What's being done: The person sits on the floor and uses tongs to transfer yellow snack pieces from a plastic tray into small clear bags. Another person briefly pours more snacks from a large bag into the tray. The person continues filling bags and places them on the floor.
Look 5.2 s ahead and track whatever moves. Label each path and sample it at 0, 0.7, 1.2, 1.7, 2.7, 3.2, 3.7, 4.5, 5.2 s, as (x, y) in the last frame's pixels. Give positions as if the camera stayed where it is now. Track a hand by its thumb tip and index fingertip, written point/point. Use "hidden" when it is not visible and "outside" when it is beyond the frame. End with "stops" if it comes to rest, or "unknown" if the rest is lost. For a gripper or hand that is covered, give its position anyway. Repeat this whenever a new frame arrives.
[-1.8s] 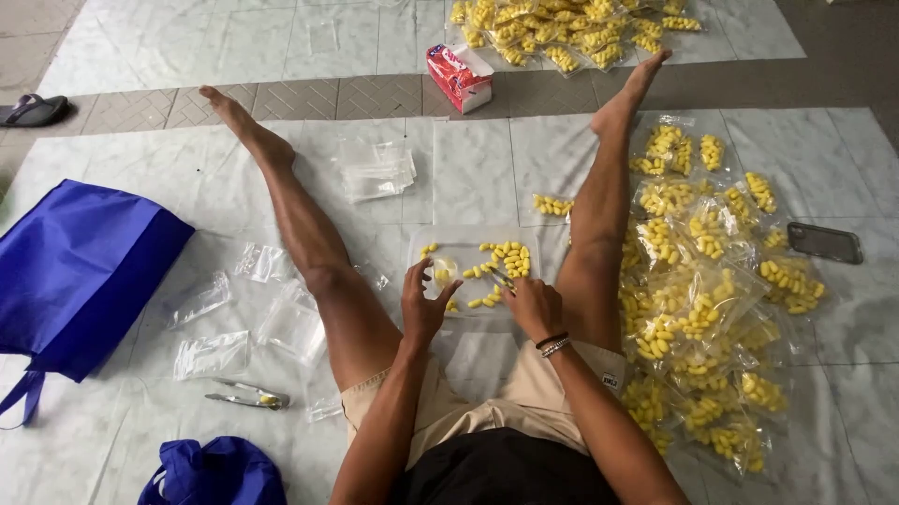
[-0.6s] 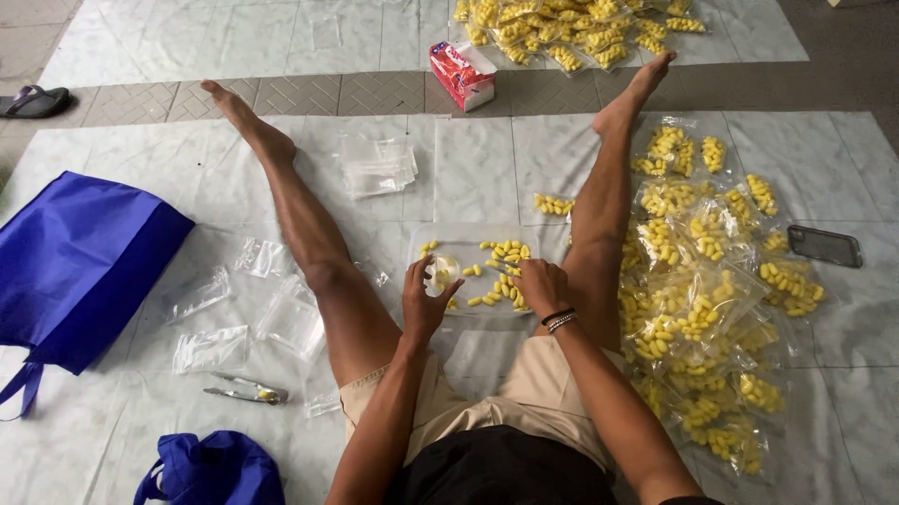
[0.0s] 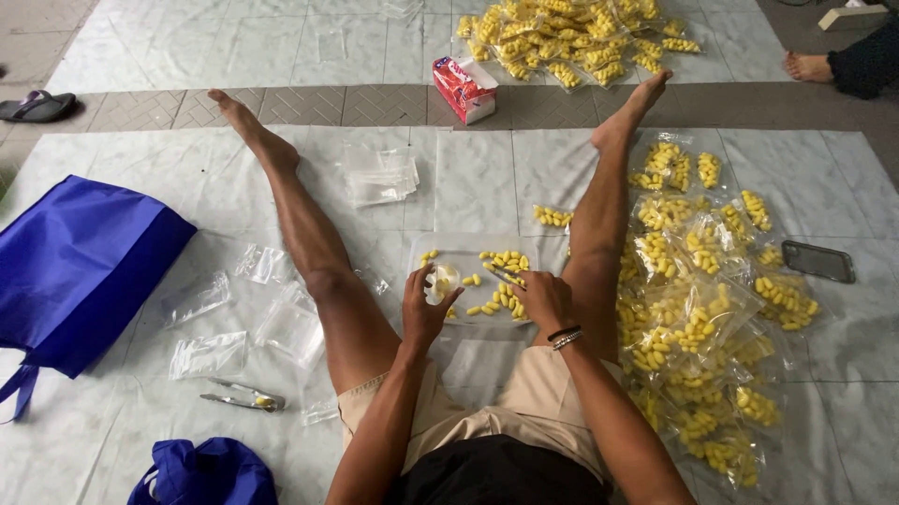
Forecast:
metal tongs with dark tips: (507, 276) (492, 278) (523, 284) (500, 285) (495, 290) (493, 290) (494, 290) (481, 285) (489, 278)
left hand: (461, 292)/(432, 266) (461, 293)/(433, 266) (458, 292)/(426, 265) (443, 284)/(416, 268) (445, 285)/(413, 268) (447, 285)/(416, 267) (446, 285)/(417, 267) (453, 293)/(426, 268) (453, 294)/(425, 268)
right hand: (510, 287)/(519, 283) (494, 292)/(498, 273) (518, 295)/(527, 287) (496, 293)/(505, 296) (494, 298)/(502, 299) (495, 299)/(503, 298) (495, 298)/(503, 295) (486, 300)/(493, 283) (490, 294)/(499, 276)

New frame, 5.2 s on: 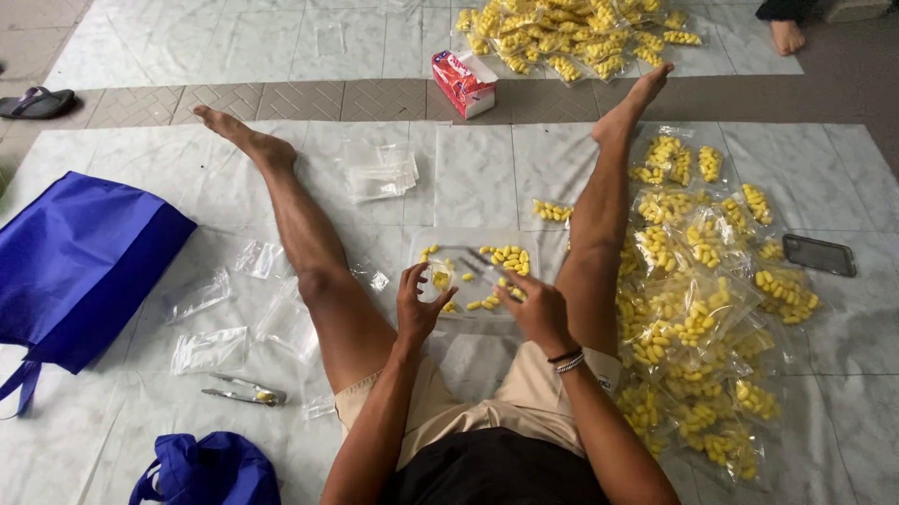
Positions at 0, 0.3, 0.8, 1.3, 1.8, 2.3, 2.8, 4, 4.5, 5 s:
right hand: (492, 289)/(501, 272) (498, 294)/(506, 288) (489, 296)/(497, 292) (488, 294)/(495, 291) (497, 289)/(503, 280) (498, 288)/(505, 280) (488, 295)/(493, 278) (503, 281)/(512, 286) (507, 273)/(512, 269) (488, 280)/(493, 271)

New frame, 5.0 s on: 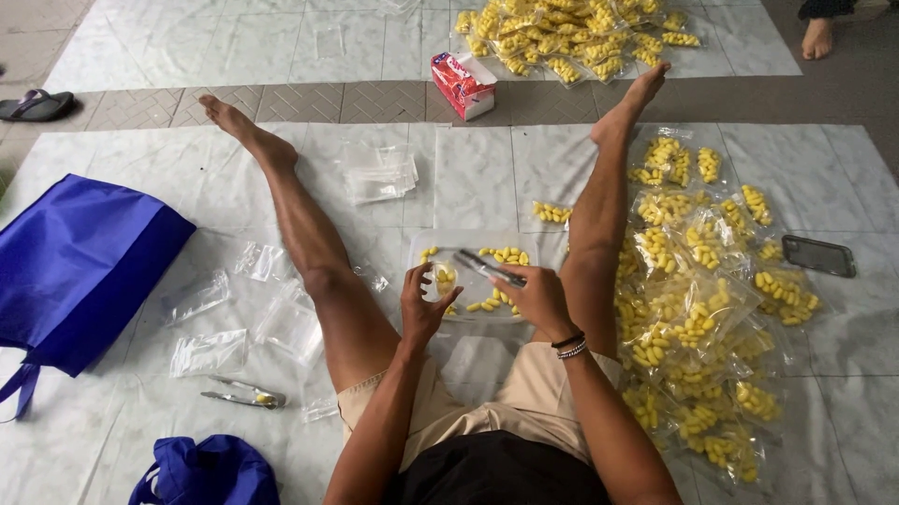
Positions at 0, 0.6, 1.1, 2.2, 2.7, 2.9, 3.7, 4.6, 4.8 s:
metal tongs with dark tips: (490, 269) (508, 272) (510, 273) (479, 283) (472, 293) (496, 268) (508, 267) (512, 276) (493, 279)
small clear bag of yellow snacks: (442, 281) (440, 280) (440, 280) (443, 282) (444, 289) (430, 284) (433, 291) (453, 317) (459, 328)
left hand: (461, 290)/(430, 264) (458, 288)/(427, 266) (458, 288)/(428, 266) (462, 293)/(432, 264) (463, 301)/(445, 270) (447, 284)/(417, 268) (422, 273)/(419, 270) (451, 287)/(449, 293) (465, 297)/(461, 298)
right hand: (491, 279)/(495, 271) (507, 279)/(515, 280) (510, 277)/(518, 283) (483, 297)/(488, 282) (476, 302)/(485, 302) (497, 279)/(505, 270) (516, 276)/(510, 282) (493, 285)/(497, 284) (466, 300)/(473, 292)

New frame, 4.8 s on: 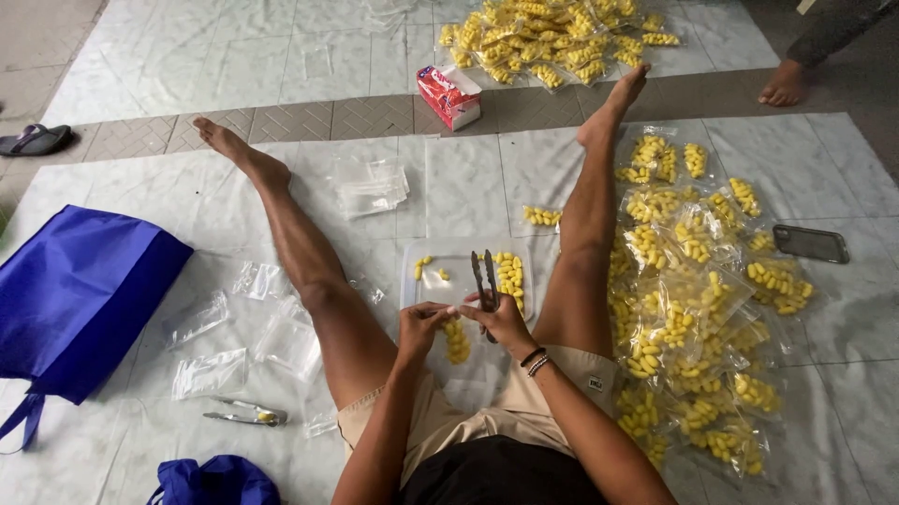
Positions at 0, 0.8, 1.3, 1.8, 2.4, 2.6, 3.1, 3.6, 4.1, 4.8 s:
metal tongs with dark tips: (486, 288) (489, 292) (490, 296) (489, 300) (492, 298) (490, 299) (496, 300) (708, 284) (684, 275) (656, 275)
small clear bag of yellow snacks: (455, 338) (469, 343) (473, 351) (474, 350) (472, 335) (464, 327) (472, 329) (667, 300) (631, 290) (631, 290)
small clear plastic bag: (368, 290) (368, 290) (368, 290) (368, 290) (368, 290) (368, 290) (368, 290) (359, 285) (368, 292) (345, 278)
left hand: (459, 306)/(455, 308) (470, 315)/(467, 315) (465, 316)/(463, 317) (465, 322)/(461, 321) (453, 311)/(449, 314) (440, 304)/(435, 310) (438, 301)/(436, 309) (359, 298)/(363, 282) (388, 305)/(382, 293) (375, 295)/(356, 284)
right hand: (460, 310)/(468, 301) (466, 312)/(477, 314) (467, 318)/(470, 311) (469, 321)/(470, 310) (469, 318)/(475, 312) (468, 323)/(474, 315) (471, 320)/(475, 319) (673, 297)/(676, 301) (670, 292)/(671, 301) (648, 298)/(653, 302)

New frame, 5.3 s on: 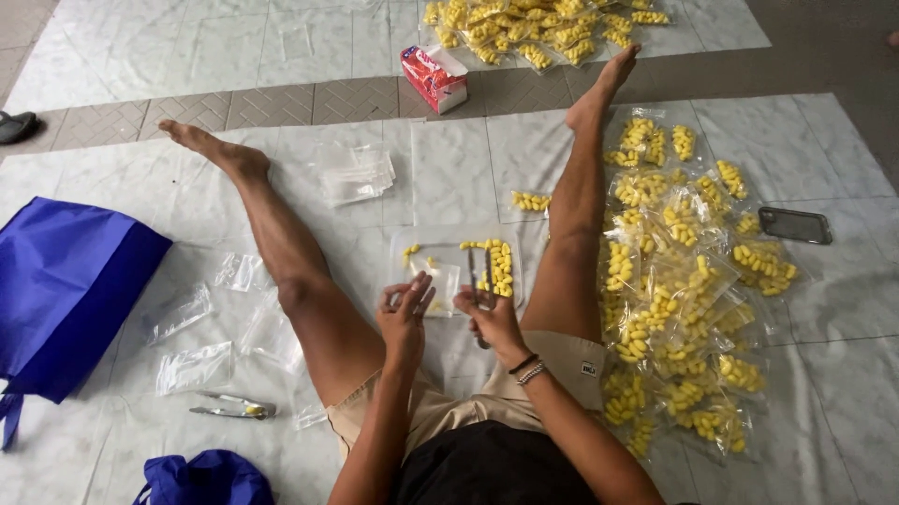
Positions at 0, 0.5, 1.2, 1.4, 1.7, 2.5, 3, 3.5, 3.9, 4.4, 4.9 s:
metal tongs with dark tips: (480, 288) (497, 286) (509, 290) (512, 290) (516, 295) (520, 276) (458, 306) (453, 311) (444, 321) (447, 319) (464, 296)
small clear plastic bag: (437, 290) (445, 295) (454, 304) (460, 304) (455, 310) (458, 299) (444, 325) (440, 331) (440, 333) (439, 329) (440, 311)
left hand: (417, 283)/(411, 285) (404, 289)/(409, 284) (420, 319)/(421, 304) (427, 321)/(428, 295) (421, 324)/(422, 293) (419, 309)/(425, 294) (441, 317)/(447, 312) (435, 319)/(437, 308) (437, 325)/(440, 303) (436, 320)/(443, 302) (459, 329)/(452, 292)
right hand: (453, 296)/(462, 289) (474, 300)/(479, 299) (484, 300)/(488, 297) (484, 301)/(487, 298) (486, 300)/(489, 299) (493, 294)/(502, 293) (450, 349)/(469, 327) (453, 351)/(473, 326) (447, 351)/(466, 332) (443, 352)/(463, 334) (439, 331)/(463, 317)

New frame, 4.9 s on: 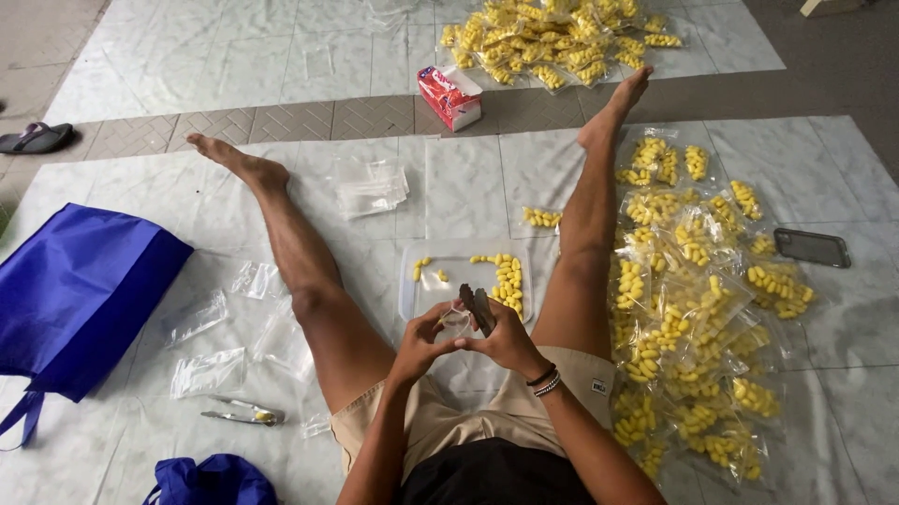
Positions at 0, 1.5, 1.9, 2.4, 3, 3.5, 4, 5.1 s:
metal tongs with dark tips: (478, 310) (461, 287) (471, 278) (452, 291) (443, 283) (451, 284) (452, 291) (463, 300)
small clear plastic bag: (454, 324) (408, 319) (401, 310) (409, 306) (393, 301) (399, 305) (416, 306) (441, 320)
left hand: (471, 343)/(466, 305) (387, 295)/(403, 277) (424, 299)/(393, 279) (432, 303)/(391, 278) (417, 295)/(371, 280) (426, 298)/(382, 279) (438, 306)/(396, 277) (468, 329)/(445, 289)
right hand: (452, 343)/(476, 330) (464, 301)/(477, 301) (477, 289)/(481, 276) (463, 307)/(465, 287) (443, 294)/(455, 293) (451, 291)/(464, 293) (461, 303)/(465, 286) (479, 308)/(474, 295)

